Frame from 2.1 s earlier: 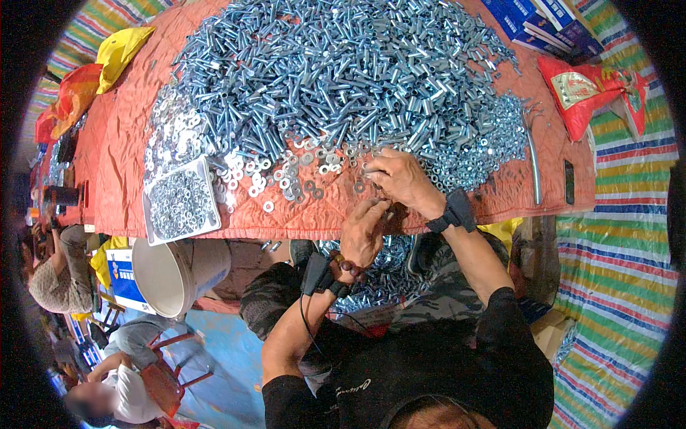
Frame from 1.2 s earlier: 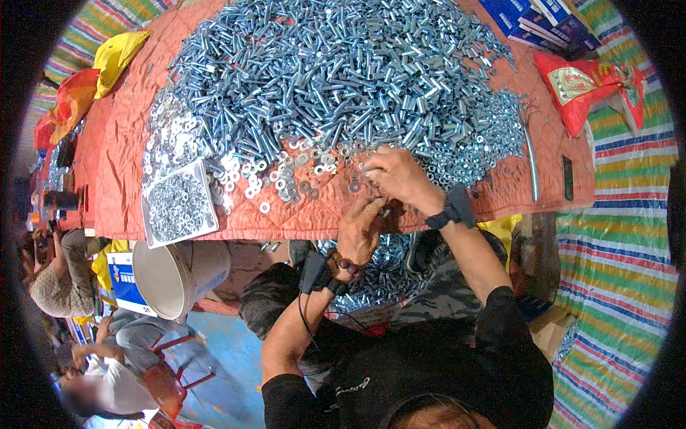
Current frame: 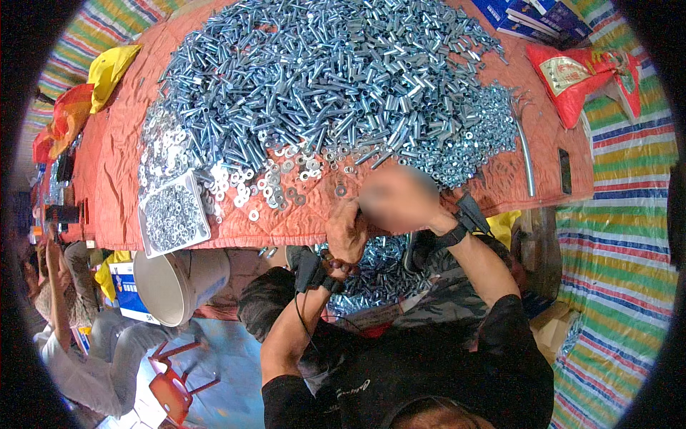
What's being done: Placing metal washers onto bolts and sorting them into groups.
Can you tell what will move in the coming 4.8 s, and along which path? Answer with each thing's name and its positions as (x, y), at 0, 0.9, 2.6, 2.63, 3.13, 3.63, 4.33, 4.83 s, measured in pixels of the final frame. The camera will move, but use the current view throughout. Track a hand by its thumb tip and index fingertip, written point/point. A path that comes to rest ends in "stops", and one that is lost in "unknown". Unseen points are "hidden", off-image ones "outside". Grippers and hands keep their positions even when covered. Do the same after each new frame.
flat metal washer: (370, 187) (368, 203) hidden hidden hidden hidden hidden hidden
right hand: (370, 200)/(371, 200) (407, 181)/(413, 173) (380, 207)/(379, 198) (379, 206)/(379, 197) (376, 208)/(378, 178) (375, 212)/(374, 190) (374, 209)/(388, 199) (394, 207)/(384, 180)

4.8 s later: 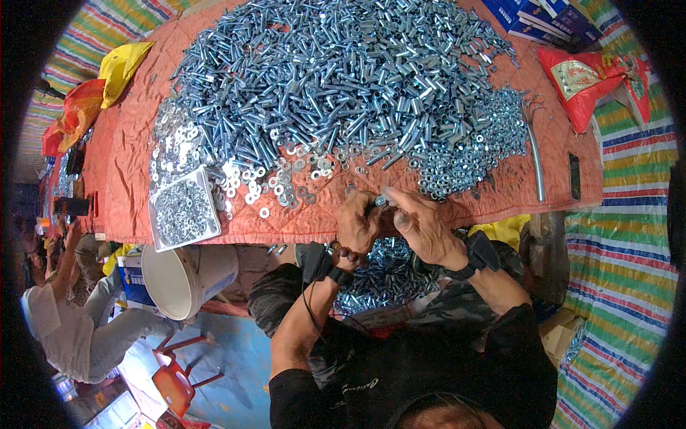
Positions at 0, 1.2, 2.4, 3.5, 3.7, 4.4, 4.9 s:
metal sleeve: hidden hidden hidden (386, 192) (387, 198) (376, 213) (379, 212)
right hand: (403, 209)/(394, 182) (404, 173)/(396, 159) (416, 163)/(421, 155) (392, 193)/(388, 181) (389, 206)/(384, 187) (405, 160)/(402, 148) (404, 156)/(404, 151)

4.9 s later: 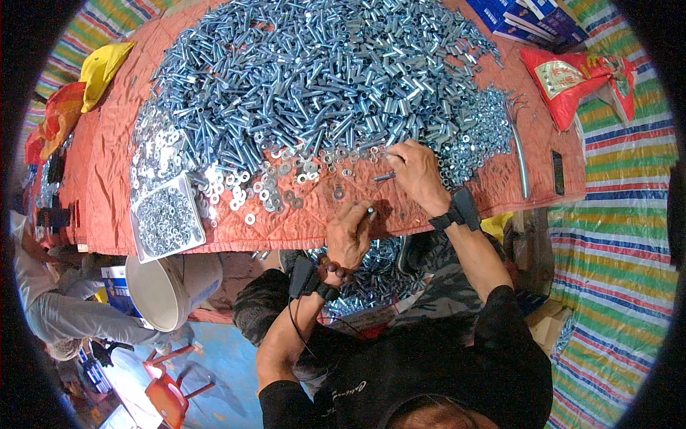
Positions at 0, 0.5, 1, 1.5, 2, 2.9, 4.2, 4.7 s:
flat metal washer: hidden (378, 160) (369, 162) (368, 165) (370, 206) (367, 206) hidden hidden
left hand: (369, 216)/(370, 203) (370, 216)/(371, 202) (370, 216)/(371, 203) (368, 217)/(370, 200) (368, 218)/(369, 204) (367, 214)/(367, 207) (362, 218)/(358, 213) (366, 213)/(363, 203)
right hand: (390, 157)/(390, 152) (384, 160)/(384, 157) (377, 161)/(375, 156) (370, 166)/(371, 159) (372, 207)/(368, 204) (417, 198)/(417, 192) (373, 217)/(372, 206) (378, 210)/(379, 194)

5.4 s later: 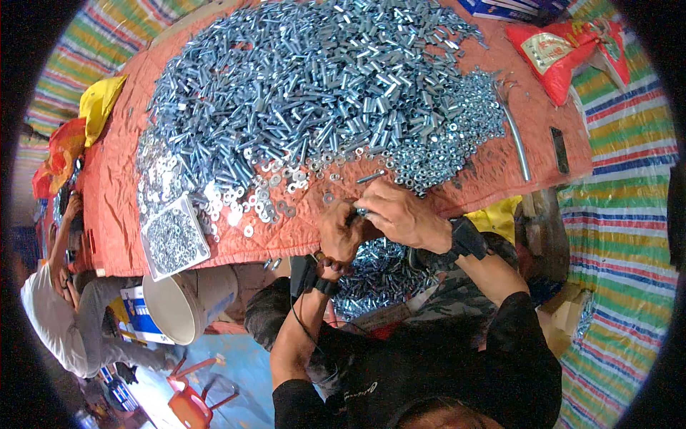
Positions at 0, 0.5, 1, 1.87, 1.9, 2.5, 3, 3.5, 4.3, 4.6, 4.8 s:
steel bolt: (370, 177) (370, 177) (370, 177) (376, 184) (377, 183) (358, 198) (371, 200) (371, 200) (361, 208) stops
steel bolt: hidden hidden hidden hidden hidden hidden hidden (367, 157) (363, 166) (370, 168) (369, 176)
left hand: (358, 219)/(353, 213) (357, 218)/(356, 210) (361, 216)/(355, 213) (386, 233)/(389, 216) (387, 233)/(389, 216) (362, 199)/(362, 193) (372, 201)/(369, 198) (374, 205)/(372, 195) (364, 212)/(365, 198) (362, 208)/(362, 196) (362, 208)/(360, 195)
right hand: (372, 216)/(361, 204) (360, 216)/(372, 201) (378, 219)/(367, 191) (381, 186)/(376, 177) (381, 186)/(378, 177) (373, 176)/(371, 168) (366, 159)/(359, 146) (368, 157)/(365, 148) (368, 161)/(357, 149) (372, 163)/(363, 151) (373, 179)/(366, 173)

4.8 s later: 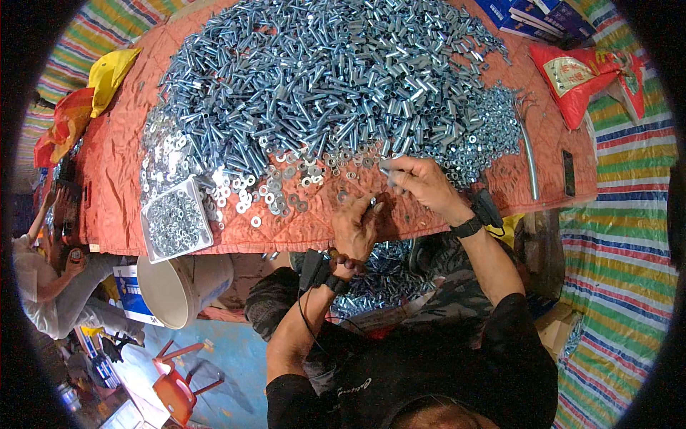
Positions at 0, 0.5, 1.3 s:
steel bolt: (372, 202) (384, 215) (371, 206)
steel bolt: (387, 175) (382, 198) (382, 198)
left hand: (376, 206)/(376, 193) (382, 223)/(384, 208) (372, 212)/(373, 197)
right hand: (391, 179)/(384, 172) (380, 169)/(380, 163) (392, 178)/(384, 168)

